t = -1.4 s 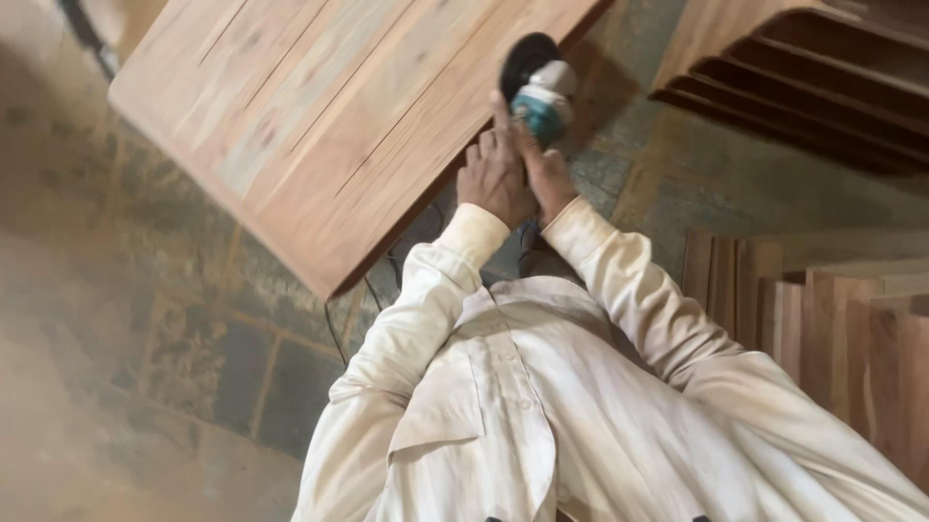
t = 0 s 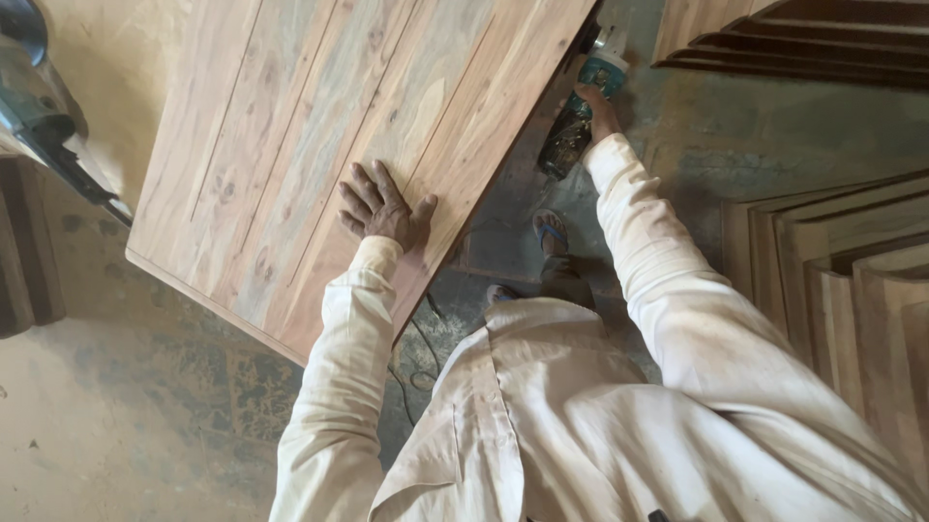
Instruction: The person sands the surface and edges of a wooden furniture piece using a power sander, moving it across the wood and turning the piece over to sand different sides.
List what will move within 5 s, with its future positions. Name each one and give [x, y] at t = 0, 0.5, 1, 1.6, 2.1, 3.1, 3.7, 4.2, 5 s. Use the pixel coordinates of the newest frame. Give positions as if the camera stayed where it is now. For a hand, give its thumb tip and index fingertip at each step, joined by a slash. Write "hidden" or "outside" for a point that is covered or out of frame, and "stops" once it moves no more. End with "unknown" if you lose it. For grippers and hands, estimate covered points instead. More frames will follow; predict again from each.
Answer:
small teal disc sander: [588, 99] [567, 116] [629, 106] [639, 141] [627, 125] [589, 178] [549, 254] [541, 272] [556, 154]
hollow wooden furniture box: [348, 138] [353, 102] [439, 54] [475, 15] [466, 38] [448, 117] [447, 146] [429, 117] [409, 42]
left hand: [435, 199]/[375, 161] [451, 163]/[403, 109] [493, 168]/[455, 107] [525, 146]/[536, 96] [513, 168]/[508, 111] [500, 186]/[459, 135] [523, 145]/[490, 108] [505, 114]/[491, 85] [467, 126]/[430, 76]
right hand: [580, 86]/[576, 89] [564, 103]/[559, 106] [624, 93]/[617, 94] [636, 131]/[624, 136] [622, 114]/[613, 118] [585, 166]/[577, 170] [543, 250]/[540, 249] [533, 274]/[529, 268] [544, 153]/[540, 152]

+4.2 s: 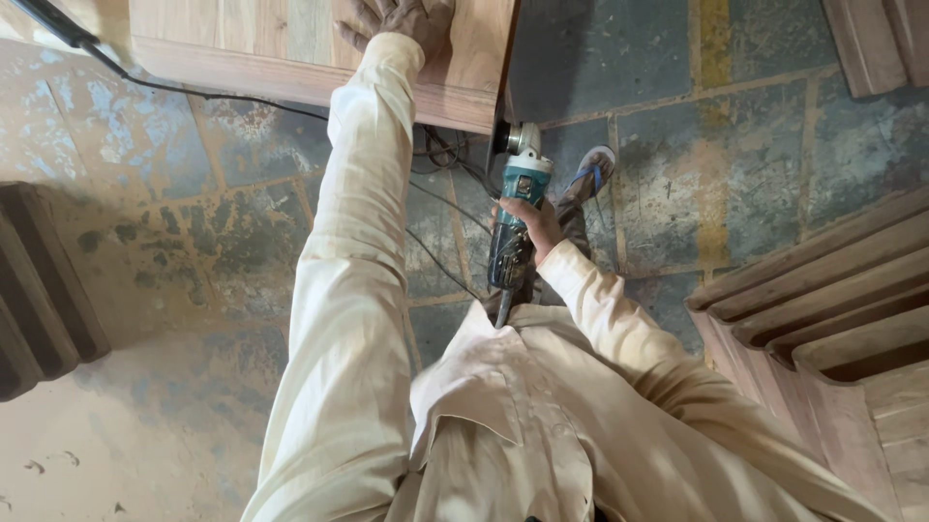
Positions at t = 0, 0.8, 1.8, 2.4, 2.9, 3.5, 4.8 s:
small teal disc sander: [520, 200] [484, 34] outside outside outside outside hidden
hollow wooden furniture box: [319, 36] outside outside outside outside outside outside
left hand: [432, 11]/outside [375, 36]/outside [365, 95]/[296, 59] [309, 26]/outside outside outside outside
right hand: [507, 205]/[507, 199] [465, 36]/[467, 40] outside outside outside outside outside

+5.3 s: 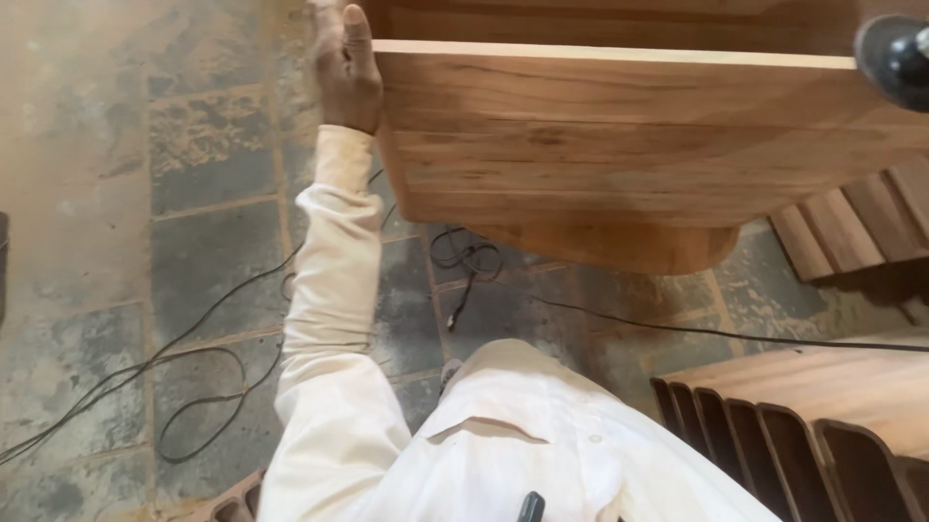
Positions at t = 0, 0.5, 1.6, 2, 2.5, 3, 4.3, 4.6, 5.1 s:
small teal disc sander: [900, 61] [652, 34] outside outside outside outside outside outside [782, 19]
hollow wooden furniture box: [624, 109] [583, 98] [544, 68] [535, 41] [555, 52] [571, 71] [567, 75] [604, 84] [653, 44]
left hand: [350, 15]/outside [328, 29]/outside [351, 66]/[323, 38] [339, 62]/[321, 27] outside outside outside outside outside
right hand: [789, 102]/[806, 75] [633, 73]/[656, 23] outside outside outside outside outside outside [771, 44]/[818, 36]

